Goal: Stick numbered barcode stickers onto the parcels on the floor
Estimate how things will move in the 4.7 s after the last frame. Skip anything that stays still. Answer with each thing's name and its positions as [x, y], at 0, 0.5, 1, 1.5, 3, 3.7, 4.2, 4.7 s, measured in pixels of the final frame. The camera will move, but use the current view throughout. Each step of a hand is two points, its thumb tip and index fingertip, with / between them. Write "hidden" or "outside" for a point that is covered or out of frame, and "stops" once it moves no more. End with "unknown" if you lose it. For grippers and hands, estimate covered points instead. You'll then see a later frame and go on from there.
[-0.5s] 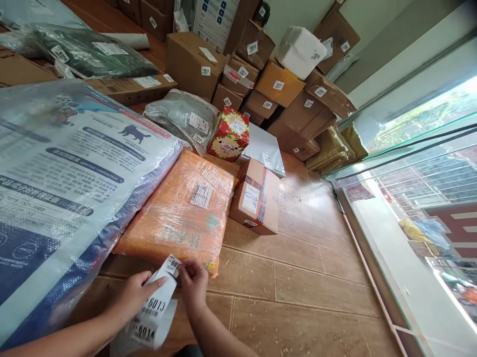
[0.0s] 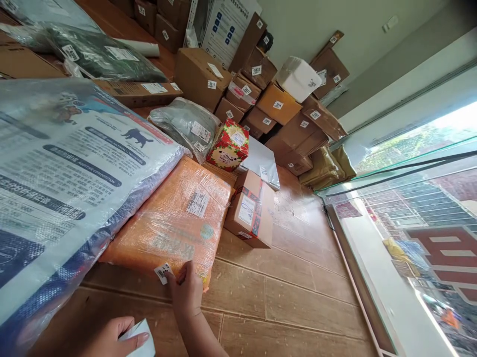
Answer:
strip of numbered barcode stickers: [135, 335] [136, 335] outside outside hidden hidden hidden hidden
barcode sticker 6013: [132, 342] outside outside outside hidden outside hidden hidden
right hand: [171, 273]/[174, 277] [165, 281]/[174, 267] [140, 339]/[148, 339] [76, 309]/[107, 298] unknown

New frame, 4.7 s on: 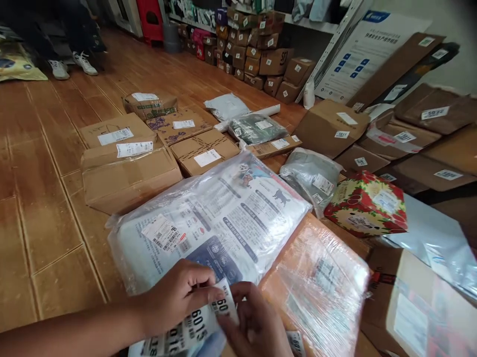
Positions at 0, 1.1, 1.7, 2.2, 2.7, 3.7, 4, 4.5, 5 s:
strip of numbered barcode stickers: [190, 327] hidden hidden outside [56, 119] [111, 146] [106, 146] [109, 131] [112, 132]
barcode sticker 6014: [221, 302] hidden hidden [48, 94] [111, 129] [162, 157] [186, 171] hidden hidden
barcode sticker 6015: [195, 325] hidden hidden [6, 90] [71, 119] [130, 145] [113, 149] [125, 127] [132, 124]
barcode sticker 6016: [171, 342] hidden hidden outside [43, 119] [120, 146] [102, 150] [112, 131] [122, 132]
barcode sticker 6018: hidden hidden hidden hidden hidden [106, 148] [103, 142] [98, 132] [109, 135]
plain cardboard box with clear tape: [130, 176] [130, 176] [130, 176] [130, 176] [127, 179] [153, 186] stops

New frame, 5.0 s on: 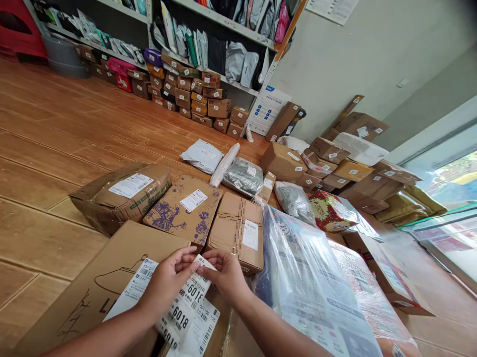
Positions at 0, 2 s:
strip of numbered barcode stickers: [186, 309] [156, 292]
barcode sticker 6015: [203, 266] [185, 244]
barcode sticker 6016: [193, 292] [160, 270]
barcode sticker 6018: [178, 319] [161, 289]
left hand: [199, 259]/[197, 251] [163, 265]/[165, 271]
right hand: [193, 273]/[203, 260] [190, 238]/[193, 236]

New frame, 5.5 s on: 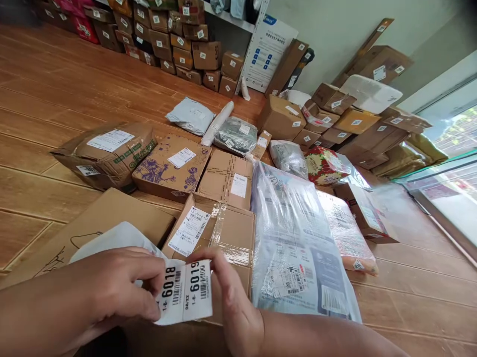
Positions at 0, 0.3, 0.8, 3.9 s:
strip of numbered barcode stickers: [175, 291] [164, 280] [163, 285] [128, 334]
left hand: [147, 298]/[162, 316] [157, 279]/[155, 295] [159, 253]/[172, 256] [140, 312]/[120, 335]
right hand: [223, 284]/[195, 257] [162, 323]/[169, 302] [172, 284]/[185, 281] [171, 316]/[164, 335]

